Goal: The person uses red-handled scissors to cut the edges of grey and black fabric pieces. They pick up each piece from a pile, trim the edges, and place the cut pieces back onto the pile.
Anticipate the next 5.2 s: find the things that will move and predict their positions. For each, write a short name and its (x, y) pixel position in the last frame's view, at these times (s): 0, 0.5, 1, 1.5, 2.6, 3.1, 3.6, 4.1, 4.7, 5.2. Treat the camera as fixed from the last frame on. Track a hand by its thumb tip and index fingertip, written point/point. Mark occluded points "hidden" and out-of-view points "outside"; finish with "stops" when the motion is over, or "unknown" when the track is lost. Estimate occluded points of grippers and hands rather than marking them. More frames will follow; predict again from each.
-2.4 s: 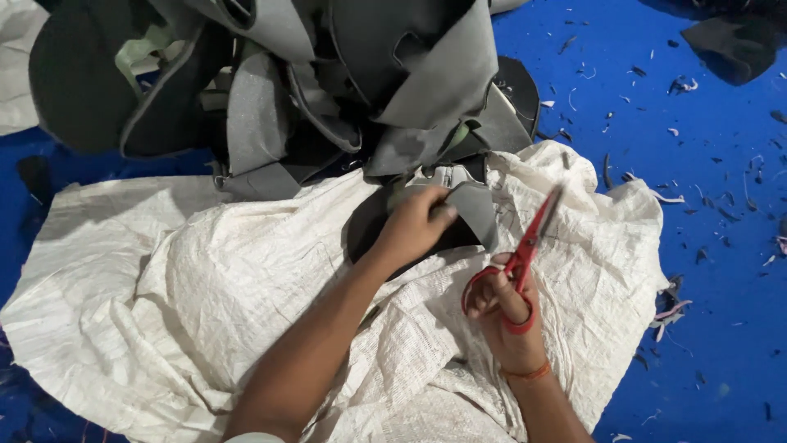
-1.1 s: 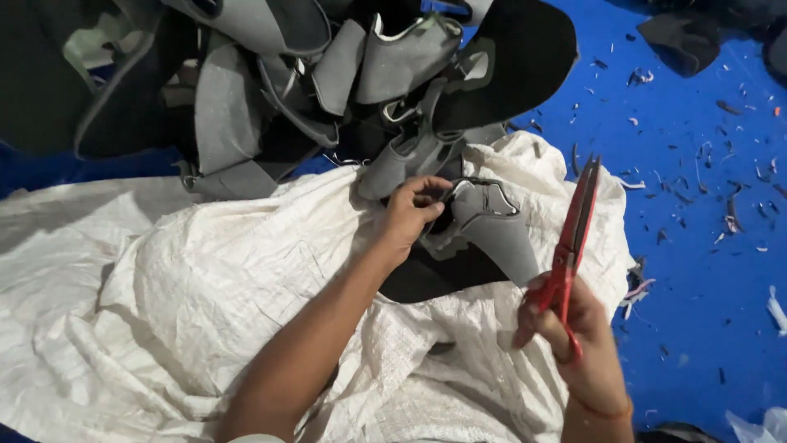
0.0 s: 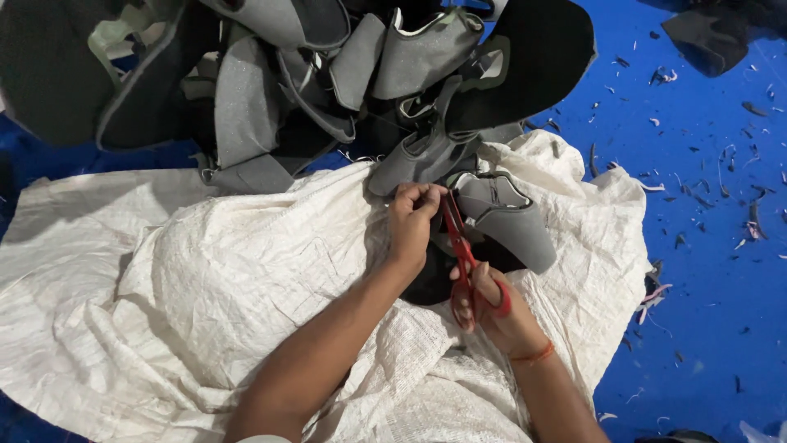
red-handled scissors: (466, 260) (508, 255) (613, 284) (500, 314) (563, 272) (502, 322) (597, 300) (506, 316) (495, 322) (502, 318)
grey and black fabric shoe upper: (482, 234) (477, 248) (493, 221) (488, 214) (445, 213) (440, 201) (448, 191) (439, 273) (456, 225) (461, 221)
left hand: (437, 188)/(444, 192) (451, 197)/(433, 192) (473, 212)/(487, 217) (430, 219)/(497, 222) (420, 227)/(465, 200) (430, 250)/(436, 219) (441, 259)/(445, 233) (411, 277)/(435, 263) (478, 264)/(468, 246) (472, 257)/(467, 255)
right hand: (482, 262)/(452, 278) (484, 278)/(483, 263) (549, 322)/(555, 277) (598, 378)/(462, 346) (566, 331)/(508, 301) (586, 393)/(467, 362) (616, 364)/(550, 301) (484, 369)/(486, 323) (509, 381)/(461, 328) (509, 371)/(471, 299)

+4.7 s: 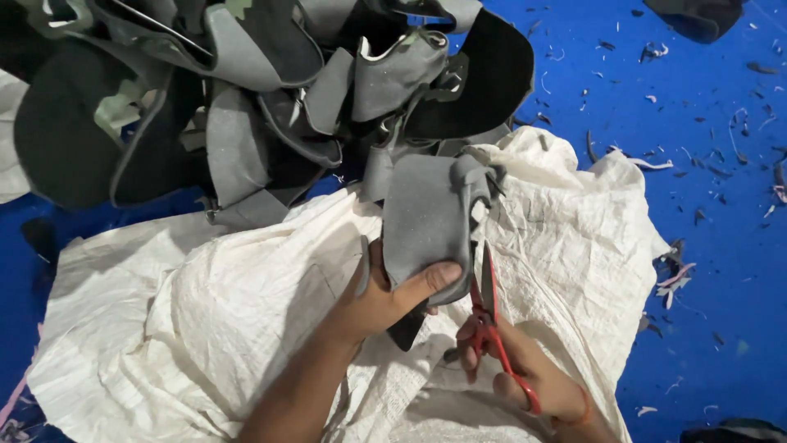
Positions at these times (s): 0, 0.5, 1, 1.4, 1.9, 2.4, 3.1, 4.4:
red-handled scissors: (487, 325) (493, 320) (481, 319) (482, 322) (524, 297) (539, 276) (610, 275) (461, 360)
grey and black fabric shoe upper: (430, 234) (435, 229) (436, 229) (423, 225) (414, 197) (450, 202) (435, 232) (407, 235)
left hand: (453, 269)/(448, 252) (446, 263)/(448, 261) (444, 265)/(441, 241) (432, 265)/(436, 245) (442, 273)/(441, 244) (436, 263)/(441, 221) (450, 266)/(446, 230) (388, 274)/(402, 217)
right hand: (498, 383)/(458, 333) (499, 373)/(466, 304) (456, 350)/(462, 336) (456, 359)/(460, 337) (472, 323)/(484, 302) (490, 305)/(516, 260) (521, 300)/(550, 259) (462, 416)/(435, 369)

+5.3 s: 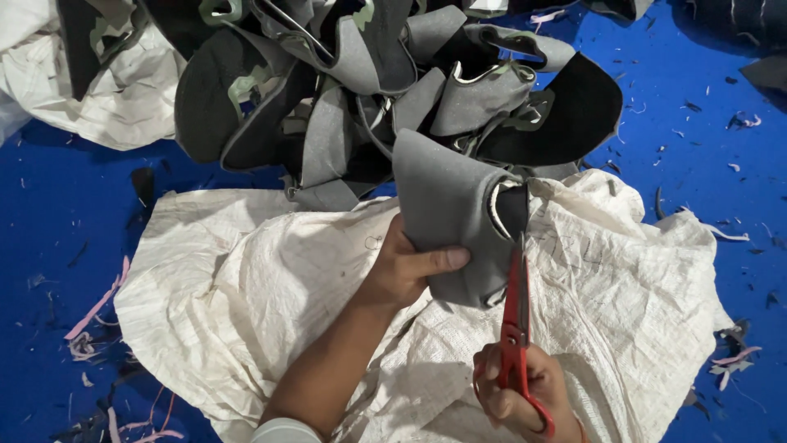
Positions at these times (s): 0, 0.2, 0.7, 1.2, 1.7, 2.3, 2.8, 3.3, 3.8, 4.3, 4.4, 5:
red-handled scissors: (514, 337) (524, 338) (531, 332) (546, 251) (603, 258) (525, 274) (506, 294) (502, 283) (511, 268) (515, 265) (513, 269) (508, 263)
grey and black fabric shoe upper: (457, 221) (454, 215) (460, 215) (465, 240) (495, 247) (427, 175) (428, 166) (438, 167) (411, 164) (422, 179) (422, 171) (430, 183)
left hand: (460, 258)/(469, 216) (465, 255)/(468, 221) (467, 253)/(469, 222) (472, 301)/(487, 246) (461, 331)/(467, 324) (446, 210)/(444, 170) (449, 221)/(450, 181) (458, 220)/(460, 182) (424, 190)/(420, 148) (447, 248)/(446, 217) (445, 240)/(443, 209) (453, 241)/(449, 216)
right hand: (499, 400)/(489, 372) (523, 401)/(486, 357) (535, 391)/(509, 367) (529, 290)/(515, 252) (557, 265)/(586, 239) (498, 307)/(514, 266) (478, 332)/(484, 301) (478, 325)/(480, 299) (496, 286)/(513, 270) (496, 287)/(515, 255) (500, 287)/(518, 253) (496, 286)/(514, 242)

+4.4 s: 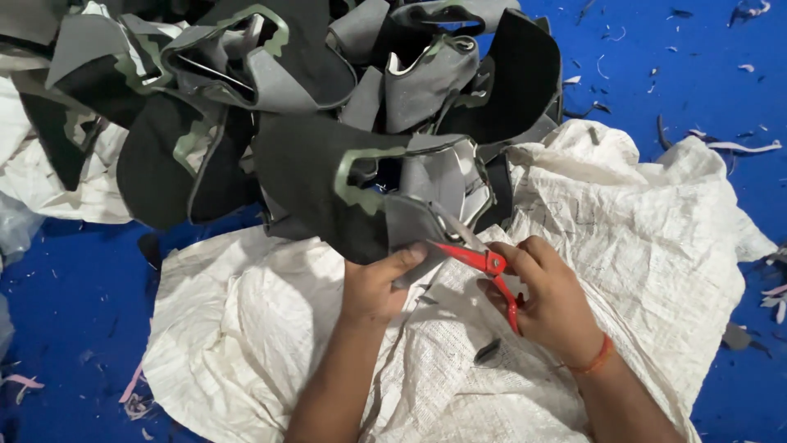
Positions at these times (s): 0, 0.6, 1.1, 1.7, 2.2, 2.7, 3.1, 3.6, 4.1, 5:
red-handled scissors: (492, 263) (487, 258) (480, 253) (503, 249) (556, 216) (721, 223) (741, 240) (666, 211) (612, 232) (626, 222)
grey and black fabric shoe upper: (375, 191) (391, 198) (385, 208) (382, 205) (434, 207) (500, 256) hidden hidden hidden hidden
grey and black fabric shoe upper: (498, 86) (498, 86) (498, 86) (498, 86) (498, 86) (498, 86) (498, 86) (498, 86) (512, 203) (387, 162)
grey and black fabric shoe upper: hidden hidden hidden hidden hidden hidden hidden hidden (395, 179) (491, 182)
left hand: (419, 251)/(408, 221) (430, 248)/(420, 225) (424, 243)/(408, 212) (420, 239)/(405, 208) (468, 277)/(467, 243) (466, 208)/(463, 192) outside (453, 178)/(466, 119) (448, 251)/(464, 200) (392, 211)/(382, 198)
right hand: (484, 285)/(492, 246) (483, 284)/(486, 235) (484, 279)/(484, 234) (481, 281)/(494, 245) (519, 254)/(514, 214) (682, 224)/(667, 206) (709, 220)/(703, 213) (627, 210)/(623, 196) (596, 236)/(576, 194) (565, 278)/(565, 216)

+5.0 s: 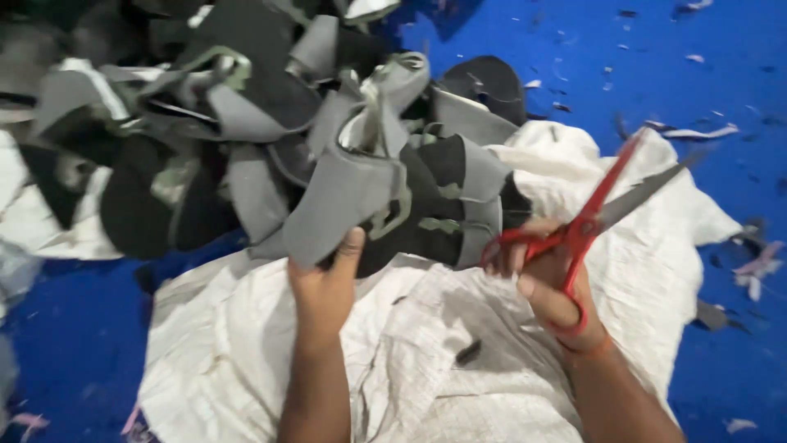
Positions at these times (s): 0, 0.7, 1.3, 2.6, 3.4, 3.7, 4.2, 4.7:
red-handled scissors: (580, 231) (439, 317) (451, 311) (470, 292) (443, 315) (437, 312) (466, 274) (474, 288)
grey and black fabric shoe upper: (350, 191) (338, 238) (416, 261) (434, 242) (361, 242) (368, 242) (404, 239) (419, 234)
grey and black fabric shoe upper: (449, 203) (453, 226) (466, 201) (462, 154) (465, 184) (465, 184) (469, 169) (476, 161)
left hand: (363, 235)/(353, 224) (325, 284)/(312, 266) (377, 263)/(409, 260) (380, 244)/(420, 239) (329, 241)/(337, 219) (330, 240)/(339, 225) (381, 245)/(382, 222) (408, 255)/(407, 232)
right hand: (528, 291)/(526, 228) (483, 361)/(407, 342) (478, 376)/(423, 323) (529, 331)/(478, 343) (498, 348)/(429, 348) (470, 355)/(424, 346) (446, 324)/(474, 285) (456, 337)/(474, 293)

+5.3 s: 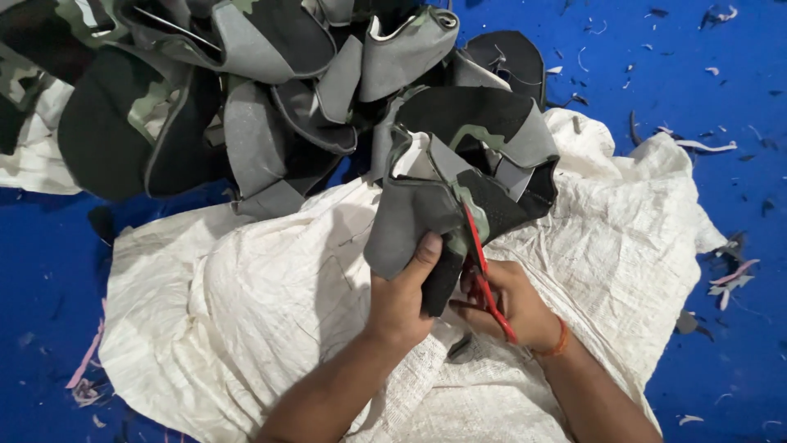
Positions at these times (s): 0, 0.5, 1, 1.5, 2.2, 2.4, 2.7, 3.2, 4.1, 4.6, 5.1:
red-handled scissors: (481, 273) (498, 258) (533, 251) (582, 218) (532, 214) (539, 218) (516, 226) (522, 243) (471, 277) (469, 260) (469, 257)
grey and black fabric shoe upper: (430, 221) (424, 217) (409, 208) (391, 188) (409, 229) (434, 216) (446, 232) (442, 245) (443, 241) (446, 237) (447, 235)
left hand: (435, 241)/(432, 217) (426, 235)/(427, 211) (423, 243)/(425, 212) (404, 232)/(392, 210) (349, 224)/(354, 188) (358, 205)/(321, 165) (488, 217)/(481, 181) (516, 188)/(496, 174) (453, 173)/(448, 177) (463, 179)/(457, 182) (463, 175)/(456, 180)
right hand: (462, 312)/(459, 286) (457, 300)/(462, 277) (475, 304)/(473, 259) (520, 235)/(538, 217) (495, 254)/(483, 226) (486, 252)/(499, 230) (474, 263)/(485, 240) (477, 265)/(492, 248) (501, 308)/(449, 304) (498, 268)/(455, 289) (498, 272)/(464, 287)

